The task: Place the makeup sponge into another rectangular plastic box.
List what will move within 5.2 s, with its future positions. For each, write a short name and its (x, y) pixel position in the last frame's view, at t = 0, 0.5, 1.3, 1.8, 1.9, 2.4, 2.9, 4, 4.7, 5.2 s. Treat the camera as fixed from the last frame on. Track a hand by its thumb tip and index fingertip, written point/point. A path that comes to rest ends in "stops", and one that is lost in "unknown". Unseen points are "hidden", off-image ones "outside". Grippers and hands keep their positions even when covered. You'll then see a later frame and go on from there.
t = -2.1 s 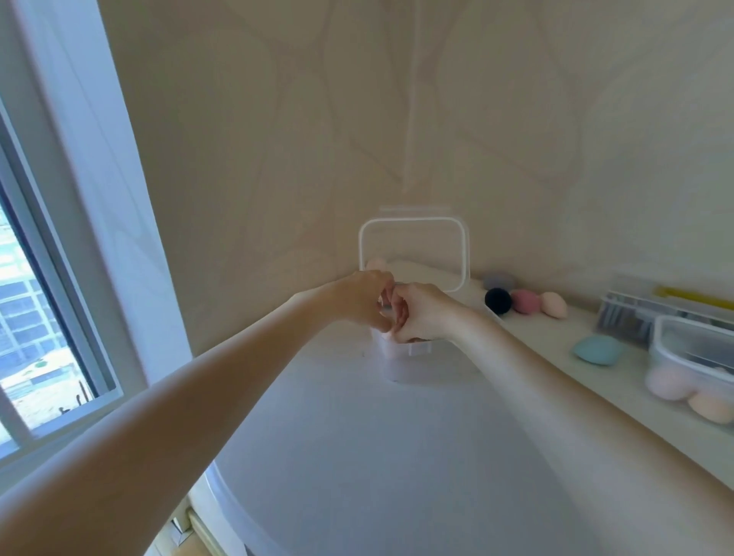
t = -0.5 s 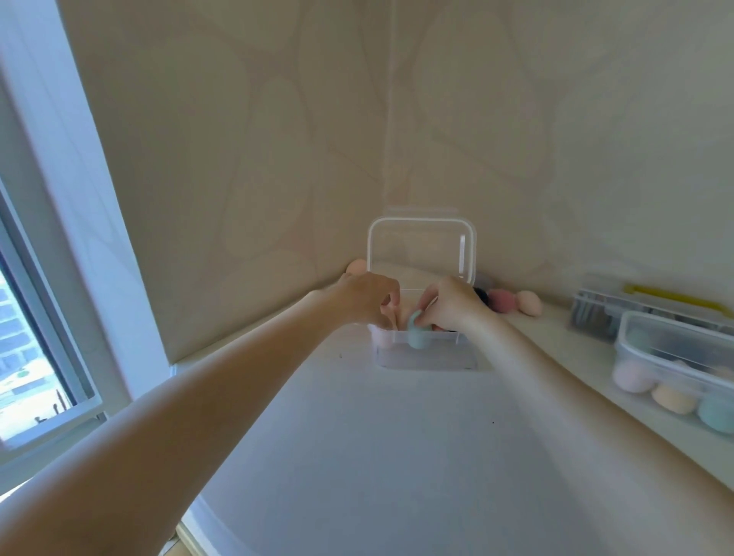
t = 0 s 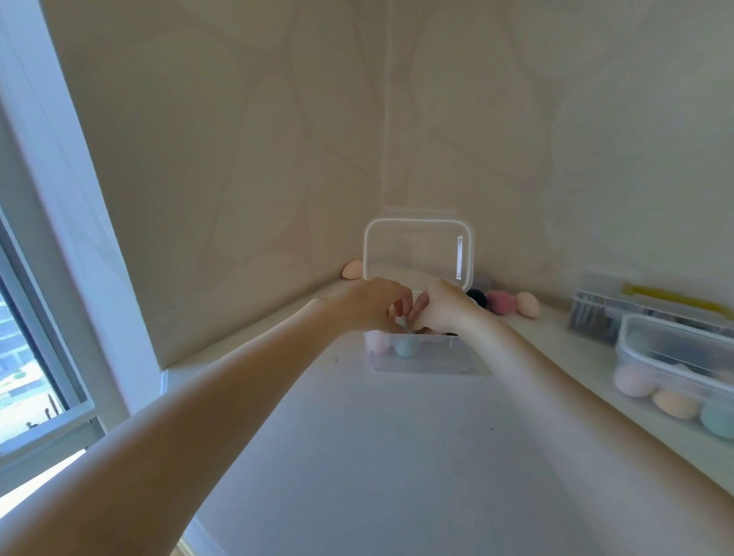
light blue makeup sponge: (405, 340) (410, 333) (408, 333) (413, 329) (412, 330) (410, 330) (414, 321) (417, 324) (419, 328) hidden
black makeup sponge: (476, 298) (476, 298) (476, 298) (494, 280) (498, 256) (444, 315) (437, 333) stops
rose pink makeup sponge: (500, 302) (500, 302) (500, 302) (500, 302) (500, 302) hidden hidden (471, 289) (466, 338) (470, 338)
pale pink makeup sponge: (526, 304) (526, 304) (526, 304) (526, 304) (526, 304) (526, 304) (526, 304) (526, 304) (526, 304) (510, 290)
left hand: (406, 327)/(407, 315) (406, 330)/(411, 320) (407, 325)/(418, 313) (409, 326)/(422, 320) (409, 325)/(421, 320) (405, 319)/(418, 319) (424, 326)/(435, 305) (420, 329)/(434, 312) (422, 326)/(450, 299) (420, 321)/(473, 312)
right hand: (411, 326)/(410, 328) (485, 301)/(475, 288) (491, 294)/(500, 295) (493, 284)/(502, 272) (490, 262)/(502, 248) (435, 320)/(432, 306) (428, 332)/(434, 325) (466, 286)/(475, 276) (466, 306)/(459, 306) (523, 301)/(512, 296)

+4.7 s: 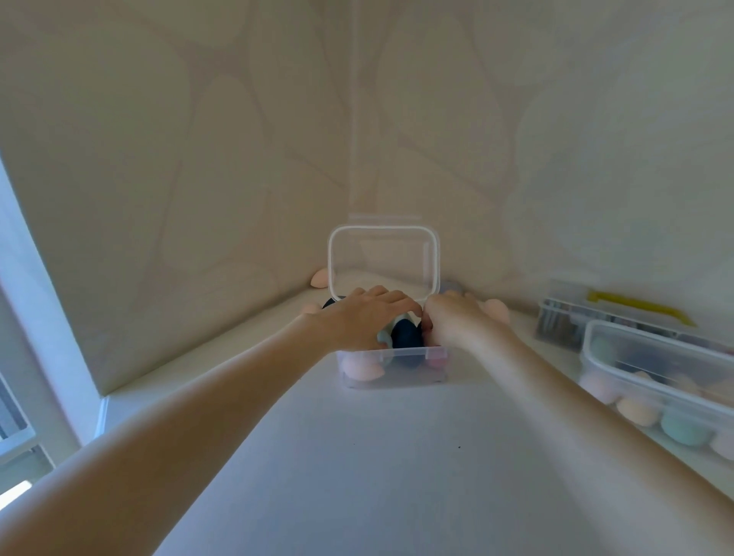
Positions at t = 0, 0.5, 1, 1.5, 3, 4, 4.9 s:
rose pink makeup sponge: (435, 351) (438, 350) (433, 351) (422, 340) stops
pale pink makeup sponge: (495, 311) (477, 298) (460, 287) (443, 355) (492, 355) stops
gray-lavender makeup sponge: (451, 287) (451, 287) hidden hidden (450, 287) (405, 333) (414, 370)
left hand: (388, 340)/(418, 310) (387, 335)/(441, 323) (385, 335)/(437, 326) (388, 342)/(428, 326) (395, 337)/(425, 329) (380, 331)/(389, 310) (376, 340)/(396, 347)
right hand: (433, 318)/(427, 317) (491, 309)/(481, 305) (461, 283)/(457, 277) (433, 358)/(441, 348) (448, 308)/(445, 295) (416, 329)/(408, 318) (418, 369)/(414, 352)

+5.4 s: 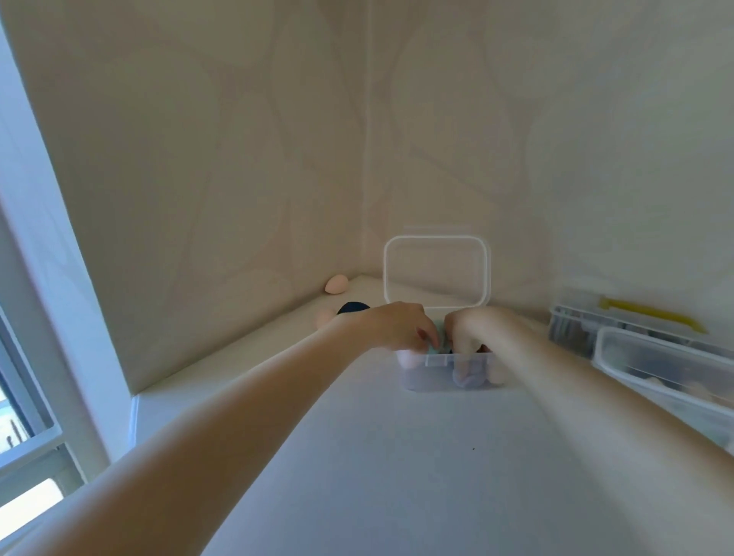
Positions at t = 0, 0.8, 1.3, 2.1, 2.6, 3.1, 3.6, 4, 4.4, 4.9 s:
clear plastic box with hinged lid: (448, 352) (464, 342) stops
light blue makeup sponge: (436, 342) (439, 337) (439, 341) (446, 338) (447, 338) (450, 346) (443, 347) stops
gray-lavender makeup sponge: (469, 370) (480, 358) stops
left hand: (425, 342)/(441, 343) (433, 329)/(451, 322) (443, 337)/(440, 329) (443, 322)/(451, 320) (450, 329)/(449, 323) (446, 330)/(439, 320) (424, 336)/(424, 334) (429, 345)/(429, 324) (424, 293)/(423, 292) (312, 293)/(327, 300)
right hand: (463, 381)/(459, 366) (461, 344)/(455, 335) (458, 327)/(467, 323) (479, 348)/(479, 340) (463, 337)/(456, 326) (442, 326)/(447, 329) (441, 344)/(446, 335) (463, 313)/(454, 316) (458, 289)/(443, 297) (365, 320)/(361, 309)

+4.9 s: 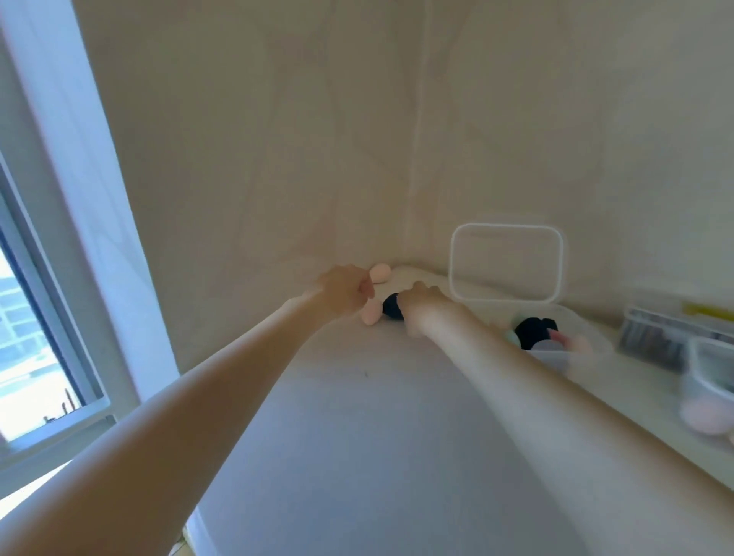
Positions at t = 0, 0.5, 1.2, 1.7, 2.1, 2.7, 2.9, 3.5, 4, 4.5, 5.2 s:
light blue makeup sponge: (498, 352) (498, 352) (498, 352) (496, 347) (495, 342) (496, 336) (497, 336) hidden hidden hidden hidden
pale pink makeup sponge: (579, 355) (579, 355) (579, 355) (579, 355) (579, 355) (579, 355) (579, 355) (579, 355) (578, 373) (572, 371) (572, 371)
peach makeup sponge: hidden hidden (520, 328) (511, 354) (511, 368) stops
left hand: (356, 284)/(371, 292) (389, 284)/(406, 290) (510, 345)/(495, 327) (494, 332)/(484, 328) (492, 333)/(484, 331) (495, 335)/(484, 330) (498, 335)/(487, 332) (533, 321)/(542, 319) (534, 342)/(538, 348) (533, 340)/(537, 347) (539, 346)/(535, 351)
right hand: (411, 316)/(405, 303) (433, 261)/(436, 247) (519, 315)/(523, 326) (511, 356)/(504, 344) (498, 344)/(498, 332) (511, 320)/(514, 324) (517, 350)/(525, 352) (573, 342)/(567, 334) (559, 352)/(569, 354) (547, 338)/(544, 338) (561, 344)/(570, 345)

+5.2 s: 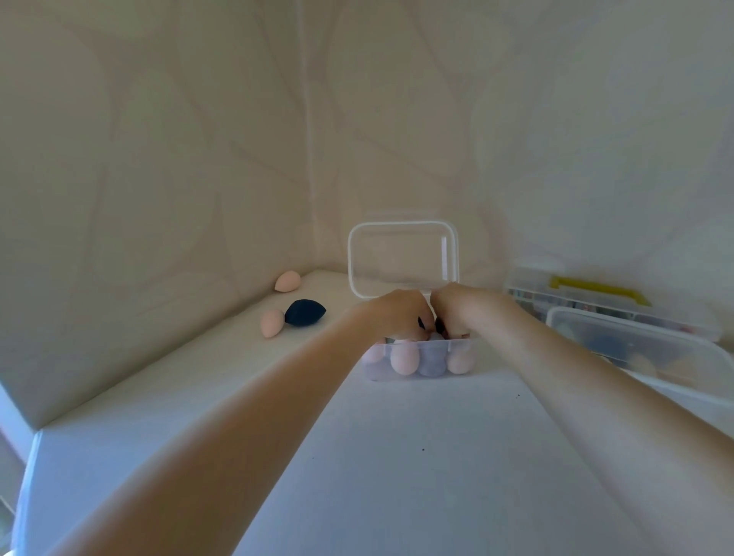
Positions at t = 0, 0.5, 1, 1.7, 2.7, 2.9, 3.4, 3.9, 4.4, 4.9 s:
peach makeup sponge: (271, 322) (271, 322) (271, 322) (277, 292) (382, 311) (380, 333) (381, 353) (383, 366) stops
left hand: (428, 334)/(428, 339) (428, 331)/(443, 332) (276, 284)/(300, 285) (260, 290)/(262, 293) (374, 324)/(372, 310) (367, 327)/(372, 323) (361, 320)/(364, 314) (367, 328)/(367, 319) (355, 294)/(367, 295) (375, 326)/(377, 308)
right hand: (452, 329)/(455, 329) (464, 337)/(471, 333) (318, 303)/(310, 308) (272, 311)/(269, 289) (386, 304)/(376, 297) (381, 325)/(369, 332) (370, 341)/(382, 344) (375, 333)/(385, 336) (398, 294)/(385, 300) (407, 337)/(390, 318)

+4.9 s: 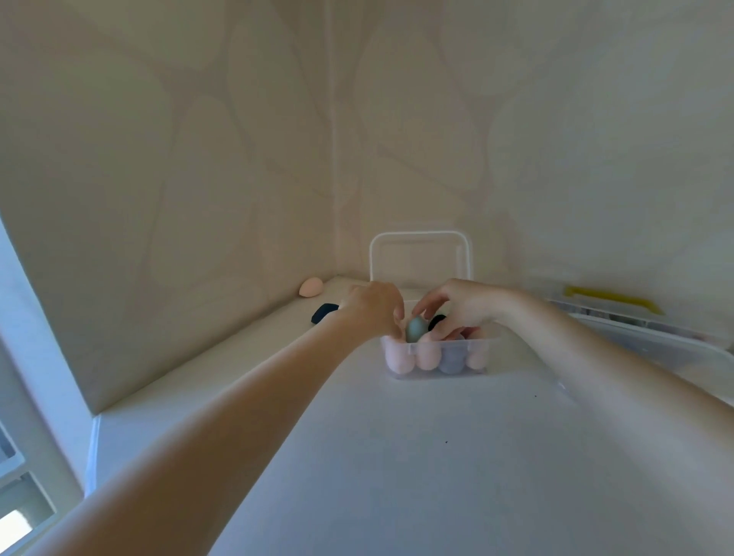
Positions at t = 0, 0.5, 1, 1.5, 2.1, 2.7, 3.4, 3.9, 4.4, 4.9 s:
clear plastic box with hinged lid: (434, 340) (434, 340) (434, 340) (434, 340) (434, 340) (453, 344) (458, 350) (462, 333) (453, 327) (455, 305)
left hand: (400, 328)/(401, 312) (402, 334)/(400, 335) (427, 326)/(421, 333) (430, 340)/(420, 345) (375, 264)/(368, 252) (385, 283)/(379, 242) (447, 381)/(453, 332) (441, 332)/(440, 311) (427, 325)/(428, 312) (429, 304)/(442, 280)
right hand: (430, 339)/(414, 321) (417, 344)/(417, 340) (461, 335)/(437, 320) (453, 343)/(446, 338) (476, 280)/(471, 270) (485, 285)/(488, 247) (489, 337)/(475, 342) (490, 326)/(490, 326) (481, 324)/(475, 318) (474, 316)/(473, 302)

